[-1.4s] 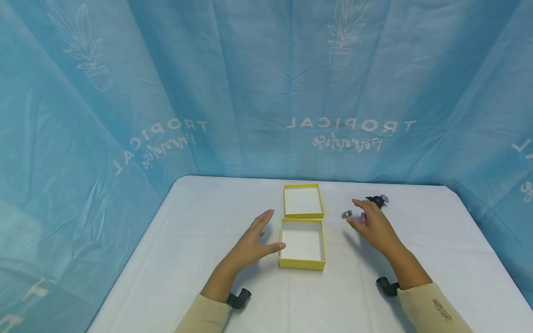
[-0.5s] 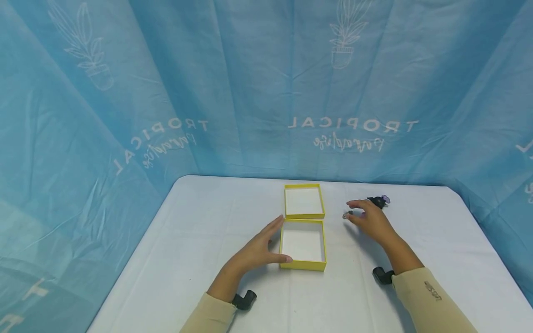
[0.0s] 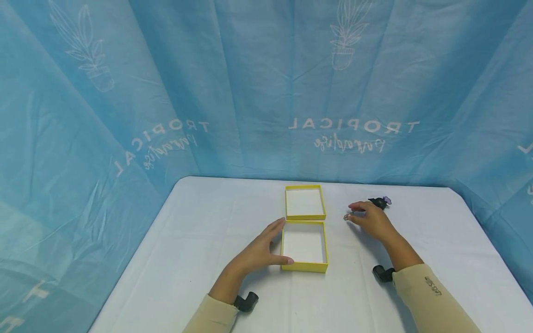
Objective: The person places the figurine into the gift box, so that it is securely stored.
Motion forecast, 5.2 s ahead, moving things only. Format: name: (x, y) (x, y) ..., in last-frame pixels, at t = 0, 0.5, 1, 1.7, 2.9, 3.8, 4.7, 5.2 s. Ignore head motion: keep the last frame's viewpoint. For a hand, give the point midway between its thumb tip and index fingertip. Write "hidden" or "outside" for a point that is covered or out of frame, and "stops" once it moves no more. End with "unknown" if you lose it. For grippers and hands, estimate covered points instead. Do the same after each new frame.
small metal padlock: (348, 216) (347, 217) (345, 217) (344, 215) (352, 208) (352, 212) (340, 219) (334, 219)
right hand: (338, 212) (338, 214) (336, 217) (338, 217) (341, 204) (340, 209) (330, 219) (323, 219)

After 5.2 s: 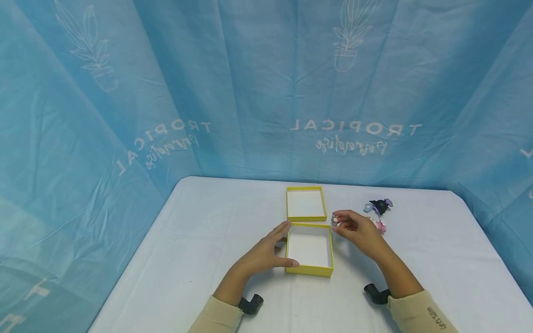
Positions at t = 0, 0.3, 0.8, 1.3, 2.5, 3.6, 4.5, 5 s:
small metal padlock: (336, 221) (331, 221) (322, 226) (314, 231) (301, 238) stops
right hand: (324, 221) (319, 221) (310, 225) (303, 230) (290, 238) (287, 240) stops

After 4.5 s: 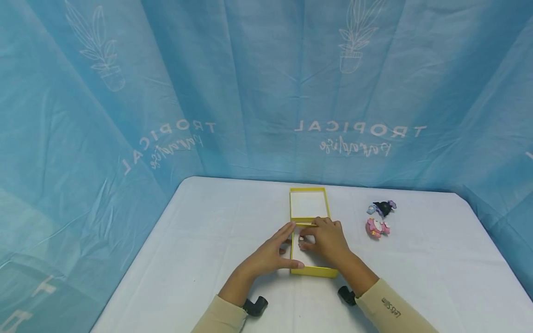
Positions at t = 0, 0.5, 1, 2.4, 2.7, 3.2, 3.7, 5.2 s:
right hand: (291, 241) (289, 238) (290, 235) (310, 216) (315, 214) (327, 211) (338, 210) (367, 217)

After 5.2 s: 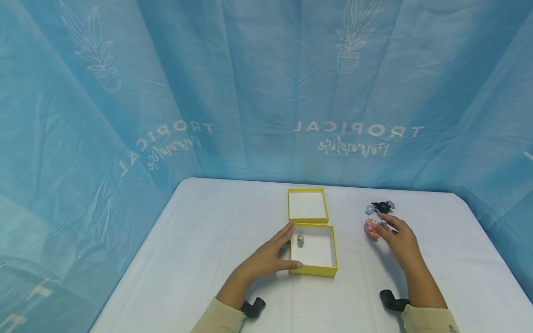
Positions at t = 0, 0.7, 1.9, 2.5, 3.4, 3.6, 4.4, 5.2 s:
pink and white figurine: (374, 228) (373, 228) (367, 234) (366, 234) (362, 229) (360, 228) (345, 229) (332, 232)
right hand: (366, 217) (365, 221) (355, 232) (354, 232) (349, 225) (347, 225) (333, 226) (320, 231)

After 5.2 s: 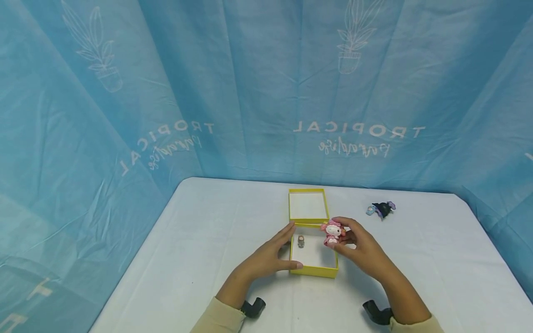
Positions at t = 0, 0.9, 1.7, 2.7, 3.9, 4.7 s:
pink and white figurine: (333, 232) (318, 239) (305, 247) (303, 252) stops
right hand: (321, 231) (307, 238) (294, 245) (293, 251) stops

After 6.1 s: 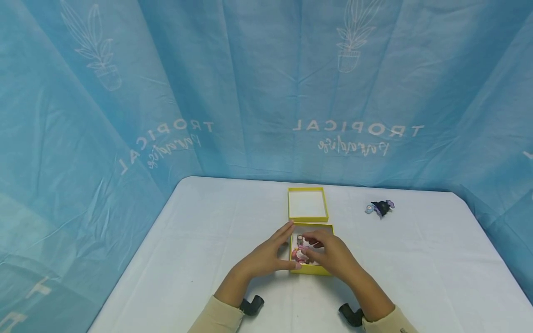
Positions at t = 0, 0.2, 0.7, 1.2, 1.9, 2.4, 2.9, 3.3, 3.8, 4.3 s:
right hand: (293, 242) (294, 240) (300, 235) (311, 226) (329, 214) (342, 209) (355, 205) (362, 205) (367, 205) (372, 203)

